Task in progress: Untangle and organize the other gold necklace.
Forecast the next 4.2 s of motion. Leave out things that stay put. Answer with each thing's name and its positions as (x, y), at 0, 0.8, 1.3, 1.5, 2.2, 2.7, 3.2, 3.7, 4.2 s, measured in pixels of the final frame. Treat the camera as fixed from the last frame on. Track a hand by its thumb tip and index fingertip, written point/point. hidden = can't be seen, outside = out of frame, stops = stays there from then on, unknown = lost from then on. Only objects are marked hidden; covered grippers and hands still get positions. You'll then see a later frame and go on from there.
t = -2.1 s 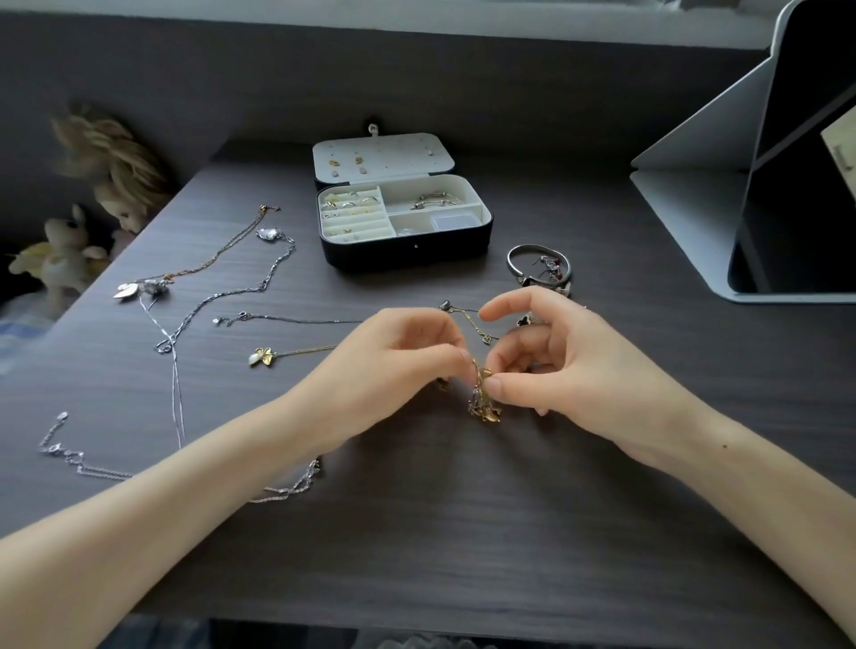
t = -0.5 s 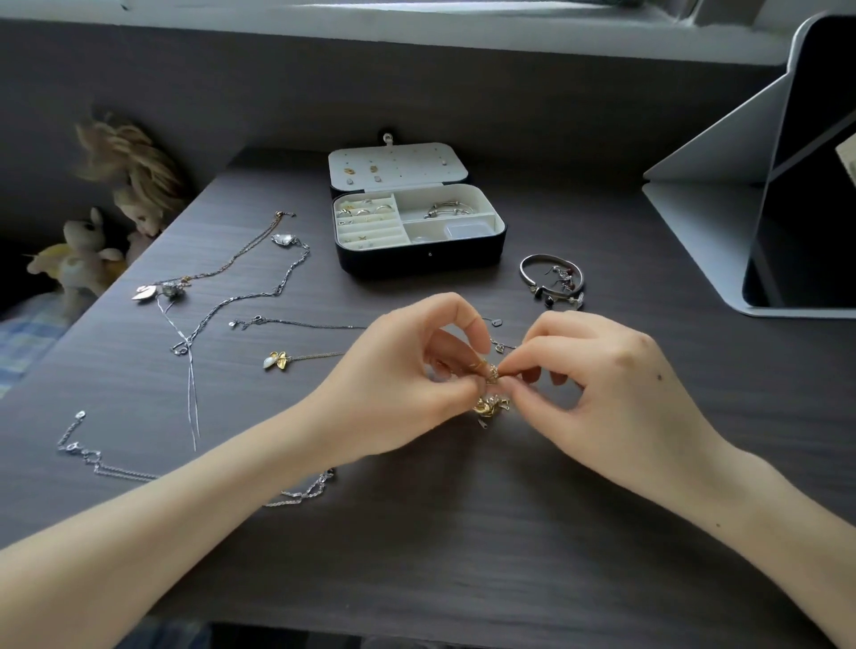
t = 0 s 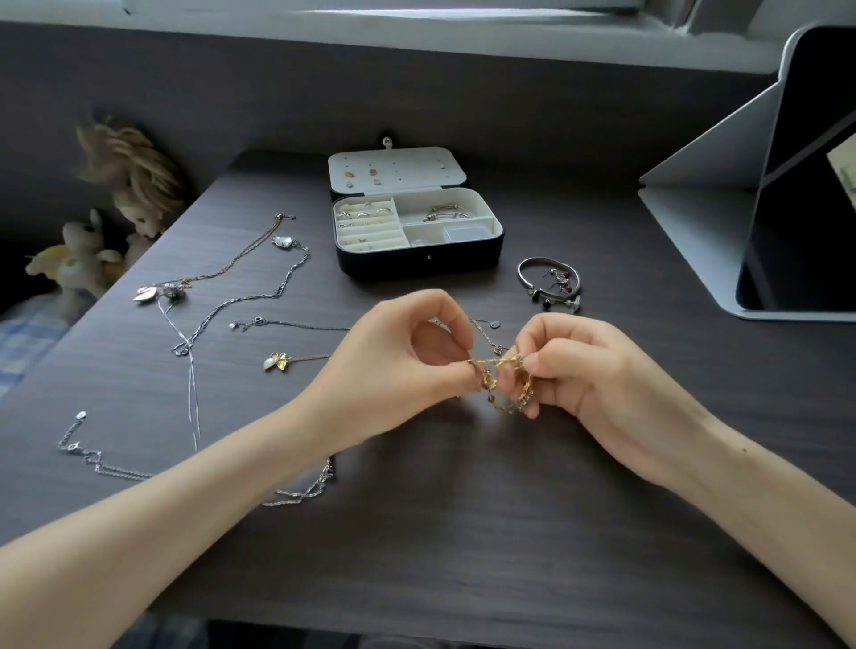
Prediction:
gold pendant necklace tangled with a thin silver chain: (500, 380) (503, 388) (519, 413) (512, 408) (497, 390) (504, 416) (473, 377) (487, 401) (462, 388)
left hand: (482, 376)/(471, 353) (441, 355)/(456, 345) (443, 383)/(451, 387) (447, 371)/(444, 380) (480, 384)/(479, 385) (457, 375)/(473, 382) (432, 364)/(442, 365) (477, 379)/(462, 382) (474, 346)/(466, 357)
right hand: (525, 373)/(526, 372) (533, 420)/(495, 385) (562, 470)/(503, 399) (554, 432)/(519, 394) (507, 415)/(511, 408) (525, 471)/(534, 466) (463, 387)/(485, 391) (480, 407)/(499, 416) (463, 398)/(479, 398)

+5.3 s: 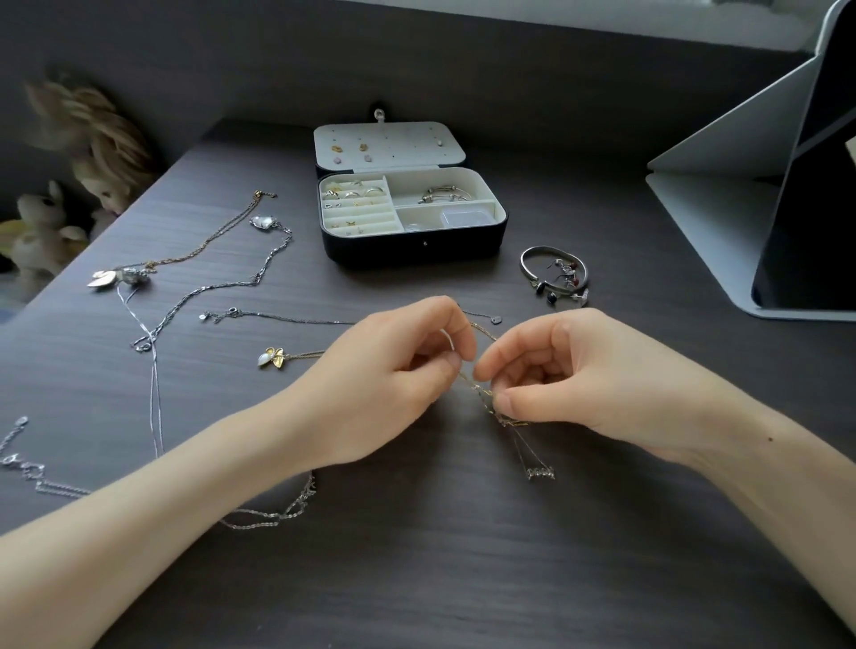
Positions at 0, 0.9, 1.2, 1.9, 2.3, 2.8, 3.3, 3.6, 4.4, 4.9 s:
gold pendant necklace tangled with a thin silver chain: (490, 404) (499, 406) (492, 402) (491, 393) (502, 390) (497, 394) (474, 382) (478, 385) (472, 395) (469, 403)
left hand: (462, 358)/(472, 358) (489, 397)/(475, 404) (478, 415)/(465, 417) (451, 402)/(433, 402) (479, 386)/(431, 392) (465, 353)/(461, 378) (475, 344)/(468, 379) (469, 330)/(457, 378) (468, 330)/(454, 356) (468, 359)/(459, 367)
right hand: (492, 409)/(471, 389) (489, 388)/(475, 350) (492, 379)/(478, 361) (524, 364)/(496, 381) (496, 362)/(485, 341) (512, 358)/(490, 354) (468, 365)/(463, 369) (479, 363)/(486, 379) (480, 353)/(485, 365) (485, 362)/(494, 376)

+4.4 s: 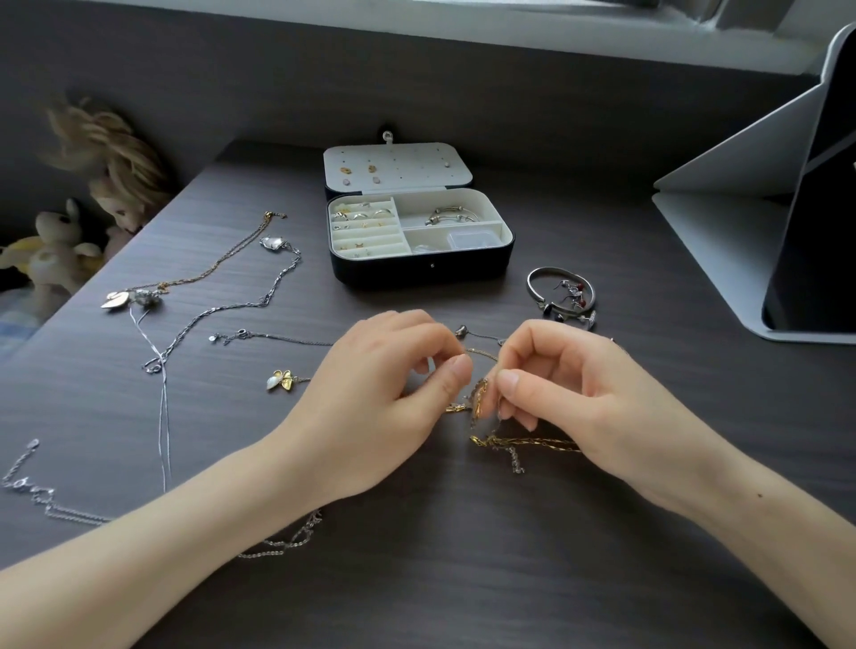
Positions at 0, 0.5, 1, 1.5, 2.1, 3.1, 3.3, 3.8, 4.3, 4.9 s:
gold pendant necklace tangled with a thin silver chain: (479, 422) (476, 429) (474, 411) (464, 418) (478, 419) (500, 422) (501, 412) (483, 411) (478, 410) (474, 418)
left hand: (475, 356)/(461, 380) (475, 384)/(466, 391) (480, 373)/(478, 377) (494, 380)/(492, 372) (475, 372)/(472, 381) (502, 414)/(484, 422) (502, 399)/(470, 418) (494, 363)/(483, 395) (484, 376)/(476, 385) (458, 363)/(456, 367)
right hand: (487, 378)/(492, 391) (492, 387)/(501, 402) (487, 394)/(479, 386) (466, 408)/(455, 391) (481, 382)/(485, 384) (519, 312)/(488, 293) (536, 293)/(517, 282) (523, 290)/(512, 278) (513, 298)/(502, 288) (497, 345)/(508, 345)

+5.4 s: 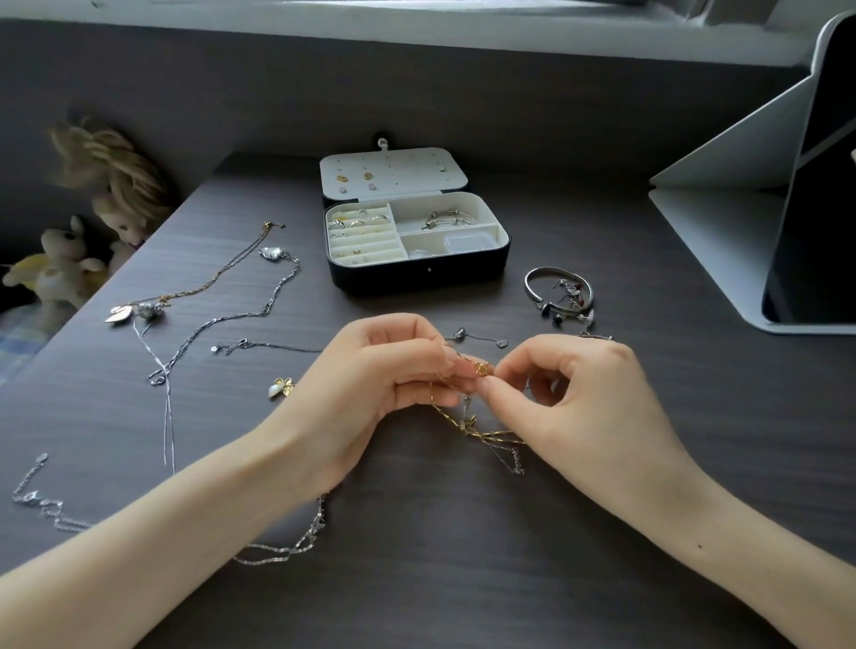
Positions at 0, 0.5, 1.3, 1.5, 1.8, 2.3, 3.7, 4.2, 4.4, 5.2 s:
gold pendant necklace tangled with a thin silver chain: (469, 418) (481, 421) (476, 409) (479, 418) (484, 426) (482, 426) (473, 424) (473, 415) (469, 414) (492, 426)
left hand: (455, 367)/(450, 374) (468, 367)/(462, 378) (457, 366)/(438, 368) (462, 370)/(426, 365) (496, 405)/(461, 390) (479, 389)/(479, 392) (446, 329)/(441, 348) (446, 340)/(447, 346) (435, 343)/(433, 349) (451, 414)/(454, 418)
right hand: (468, 381)/(492, 402) (506, 362)/(508, 373) (519, 391)/(527, 393) (517, 392)/(523, 395) (499, 401)/(501, 407) (491, 403)/(495, 413) (492, 377)/(491, 372) (493, 381)/(473, 360) (484, 413)/(487, 398) (528, 414)/(534, 411)

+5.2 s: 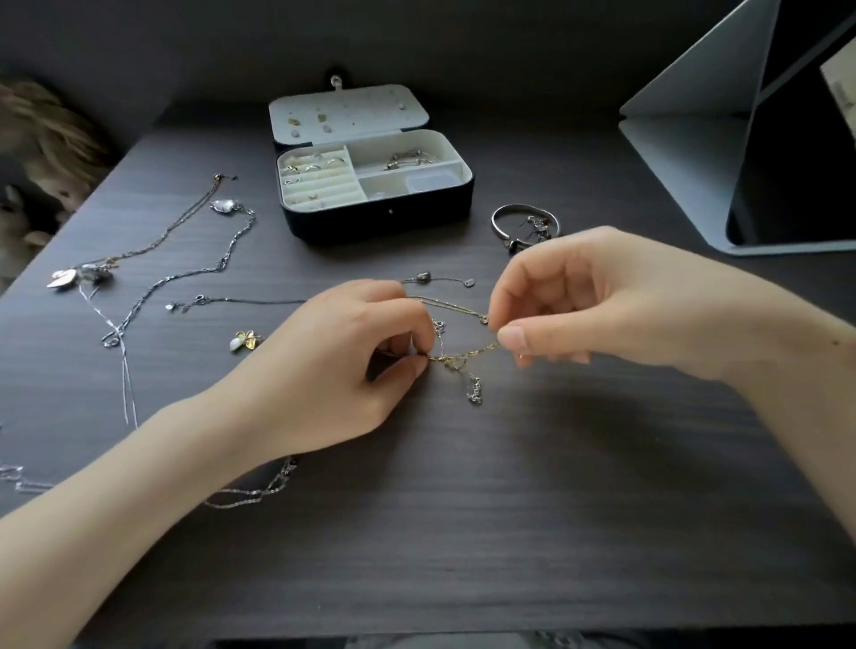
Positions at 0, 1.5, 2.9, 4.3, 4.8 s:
gold pendant necklace tangled with a thin silver chain: (457, 360) (454, 373) (452, 367) (452, 369) (426, 395)
left hand: (419, 354)/(422, 357) (413, 373)/(432, 371) (431, 387)/(452, 361) (435, 389)/(460, 357) (393, 381)/(432, 373)
right hand: (490, 342)/(495, 339) (501, 371)/(518, 379) (473, 356)/(471, 339) (474, 373)/(480, 370) (428, 439)/(410, 391)

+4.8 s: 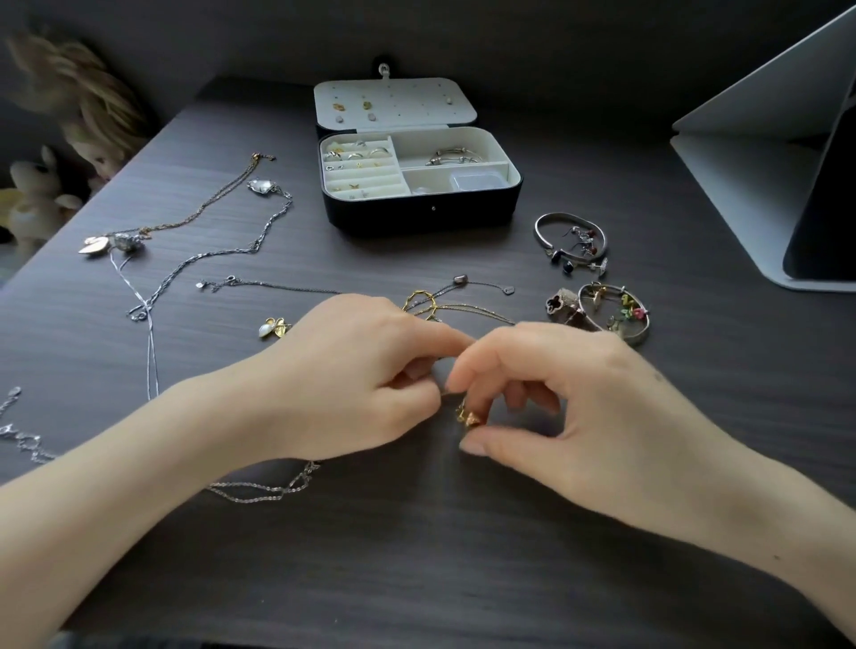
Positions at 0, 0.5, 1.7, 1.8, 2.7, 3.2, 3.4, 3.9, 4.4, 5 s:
gold pendant necklace tangled with a thin silver chain: (464, 405) (474, 395) (484, 400) (484, 405) (476, 413) (474, 417) (474, 419) (472, 411) (470, 409) (479, 389)
left hand: (431, 387)/(472, 382) (482, 407)/(500, 360) (488, 427)/(499, 352) (489, 432)/(501, 353) (495, 442)/(499, 355) (441, 372)/(475, 400) (439, 385)/(487, 416) (434, 381)/(484, 407) (427, 376)/(483, 403) (406, 370)/(463, 390)
right hand: (463, 453)/(448, 399) (485, 447)/(508, 397) (540, 387)/(551, 388) (543, 390)/(561, 395) (501, 383)/(496, 373) (491, 382)/(488, 391) (495, 380)/(493, 386) (497, 385)/(486, 398) (523, 371)/(484, 406) (559, 361)/(529, 388)

